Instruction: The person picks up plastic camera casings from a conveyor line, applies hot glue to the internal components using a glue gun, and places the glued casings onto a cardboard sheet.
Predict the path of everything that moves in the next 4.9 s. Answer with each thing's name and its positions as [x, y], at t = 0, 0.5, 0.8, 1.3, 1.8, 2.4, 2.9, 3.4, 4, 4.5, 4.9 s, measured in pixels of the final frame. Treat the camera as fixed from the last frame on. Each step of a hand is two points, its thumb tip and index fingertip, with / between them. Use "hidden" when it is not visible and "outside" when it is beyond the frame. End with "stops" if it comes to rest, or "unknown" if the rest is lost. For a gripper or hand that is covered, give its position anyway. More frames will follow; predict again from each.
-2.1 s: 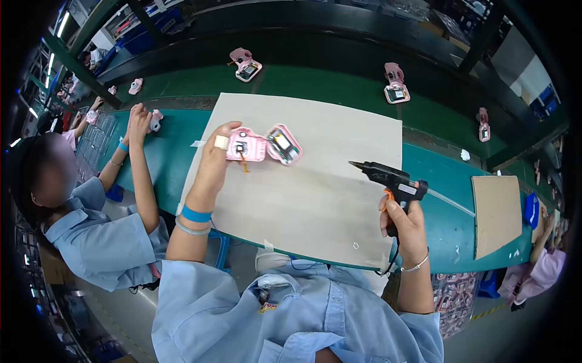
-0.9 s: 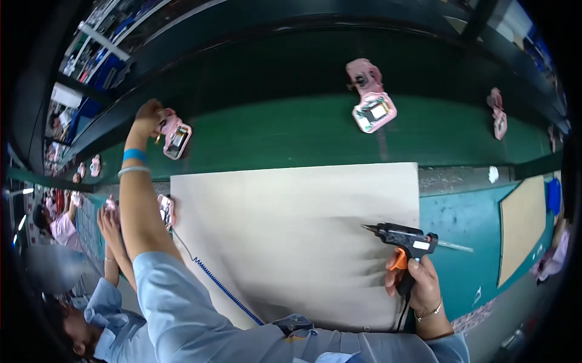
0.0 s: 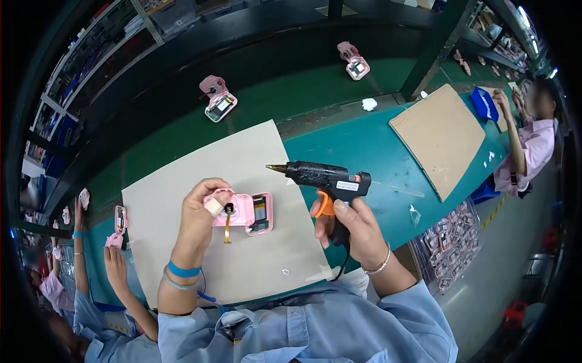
black hot glue gun: [329, 181] [311, 211] [297, 217] [295, 216] [296, 216] [293, 220] [279, 226] [288, 200] [304, 177] [317, 167] [338, 165]
pink camera casing: [241, 211] [258, 220] [252, 226] [255, 226] [256, 227] [254, 227] [229, 219] [140, 219] [137, 215] stops
pink camera casing: [217, 98] [217, 98] [217, 98] [217, 98] [217, 98] [217, 98] [217, 98] [217, 98] [217, 98] [162, 123] [155, 120]
left hand: [227, 192]/[225, 183] [231, 213]/[244, 198] [218, 221]/[239, 201] [223, 226]/[238, 204] [225, 226]/[241, 206] [222, 227]/[237, 206] [191, 220]/[203, 204] [115, 219]/[122, 215] [151, 114]/[154, 104] [151, 119]/[159, 116] [137, 120]/[148, 112]
right hand: [339, 201]/[322, 192] [327, 229]/[315, 226] [305, 237]/[299, 225] [303, 236]/[300, 228] [303, 236]/[304, 232] [300, 241]/[301, 230] [289, 244]/[288, 237] [298, 214]/[295, 217] [311, 187]/[305, 192] [327, 176]/[317, 180] [346, 181]/[332, 183]

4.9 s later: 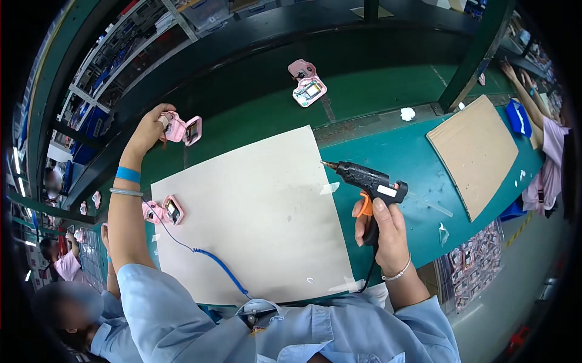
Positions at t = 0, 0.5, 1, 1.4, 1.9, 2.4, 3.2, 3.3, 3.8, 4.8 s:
black hot glue gun: [372, 182] [395, 213] [351, 233] [331, 236] [331, 235] [332, 235] [325, 238] [323, 239] [319, 219] [346, 197]
pink camera casing: [180, 129] [275, 232] [289, 250] [278, 254] [278, 254] [280, 254] [280, 250] [278, 250] [214, 217] hidden
pink camera casing: [306, 83] [306, 83] [306, 83] [306, 83] [306, 83] [306, 83] [306, 83] [306, 83] [306, 83] [231, 108]
left hand: [165, 120]/[177, 113] [256, 200]/[260, 191] [277, 233]/[283, 214] [267, 241]/[276, 217] [269, 245]/[276, 218] [271, 246]/[278, 219] [270, 246]/[277, 219] [268, 245]/[275, 220] [183, 206]/[195, 200] [219, 100]/[228, 95]
right hand: [379, 201]/[364, 200] [401, 234]/[387, 226] [357, 255]/[350, 249] [334, 258]/[331, 246] [333, 258]/[332, 247] [334, 258]/[337, 240] [330, 261]/[333, 244] [328, 262]/[331, 245] [325, 238]/[322, 238] [352, 210]/[341, 217]

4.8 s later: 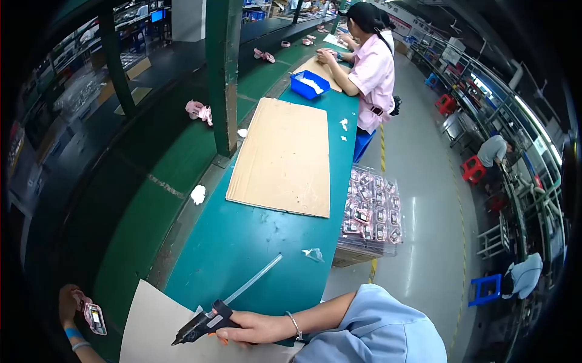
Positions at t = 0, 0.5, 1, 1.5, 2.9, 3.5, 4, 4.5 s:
black hot glue gun: [207, 324] [213, 313] [260, 311] [242, 354] [221, 351] [220, 348] [223, 350] [227, 356]
pink camera casing: [89, 311] [68, 301] [218, 358] outside hidden outside stops
left hand: [79, 297]/[79, 287] [61, 299]/[57, 287] [189, 362]/[183, 352] outside unknown
right hand: [221, 330]/[222, 337] [226, 321]/[225, 328] [277, 320]/[265, 326] [259, 359]/[255, 358] [239, 362]/[233, 353] [239, 359]/[229, 347] [242, 360]/[232, 349] outside/[238, 354]

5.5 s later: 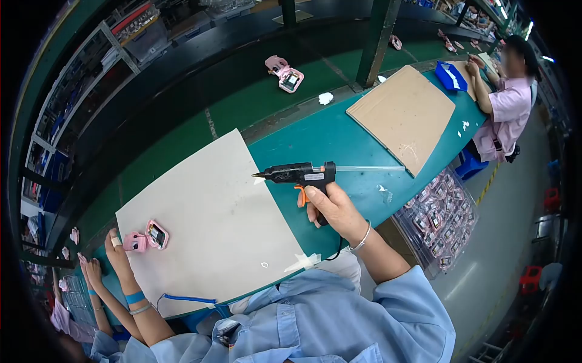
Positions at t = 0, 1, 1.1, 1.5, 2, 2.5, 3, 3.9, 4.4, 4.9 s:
black hot glue gun: [301, 175] [320, 172] [322, 171] [328, 165] [307, 169] [240, 210] [234, 210] [235, 209] [232, 213] [230, 217]
pink camera casing: [285, 74] [272, 80] [272, 82] [249, 96] [204, 215] [204, 219] stops
left hand: [115, 232]/[118, 228] [263, 67]/[262, 63] [264, 69]/[263, 65] [229, 91]/[234, 87] [193, 208]/[193, 199] [198, 230]/[193, 206] [203, 236]/[195, 208] stops
right hand: [309, 188]/[304, 191] [330, 184]/[318, 183] [331, 183]/[320, 183] [335, 179]/[326, 181] [314, 184]/[308, 188] [247, 227]/[249, 222] [240, 228]/[244, 220] [241, 228]/[246, 221] unknown

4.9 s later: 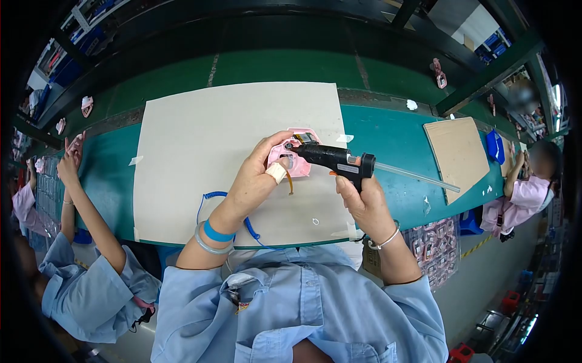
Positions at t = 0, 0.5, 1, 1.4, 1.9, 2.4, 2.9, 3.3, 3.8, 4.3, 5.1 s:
black hot glue gun: [336, 160] [333, 163] [400, 156] [428, 166] [431, 170] [428, 174] [429, 172] [435, 172] [435, 170] [361, 180] [348, 168]
pink camera casing: [292, 153] [283, 149] [174, 142] [174, 137] stops
pink camera casing: [438, 73] [438, 73] [438, 73] [438, 73] [438, 73] [418, 67] [419, 72] [433, 70] [365, 153] [321, 174] hidden
left hand: [283, 164]/[292, 135] [268, 155]/[273, 131] [153, 136]/[157, 127] [262, 39]/[264, 37] [409, 47]/[410, 47] [414, 50]/[413, 47] [407, 55]/[410, 56] [405, 47]/[405, 48] [330, 132]/[335, 124] [293, 154]/[302, 143] unknown
right hand: [338, 181]/[343, 175] [338, 182]/[342, 169] [402, 170]/[392, 172] [431, 179]/[419, 178] [433, 179]/[422, 179] [432, 181]/[421, 180] [432, 182]/[422, 180] [437, 183]/[426, 182] [433, 181]/[419, 181] [368, 196]/[356, 191] [353, 182]/[345, 190]

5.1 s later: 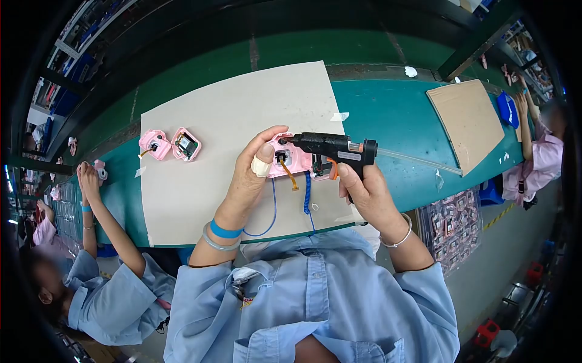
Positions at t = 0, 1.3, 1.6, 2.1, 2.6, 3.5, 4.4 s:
black hot glue gun: [336, 150] [334, 152] [333, 155] [332, 158] [355, 145] [412, 131] [404, 125]
pink camera casing: hidden hidden [295, 162] [296, 166] [213, 146] [172, 138] [172, 138]
right hand: [342, 165]/[337, 174] [338, 173]/[339, 164] [339, 173]/[340, 169] [337, 178]/[341, 164] [364, 158]/[357, 165] [416, 144]/[402, 149] [407, 136]/[395, 141]

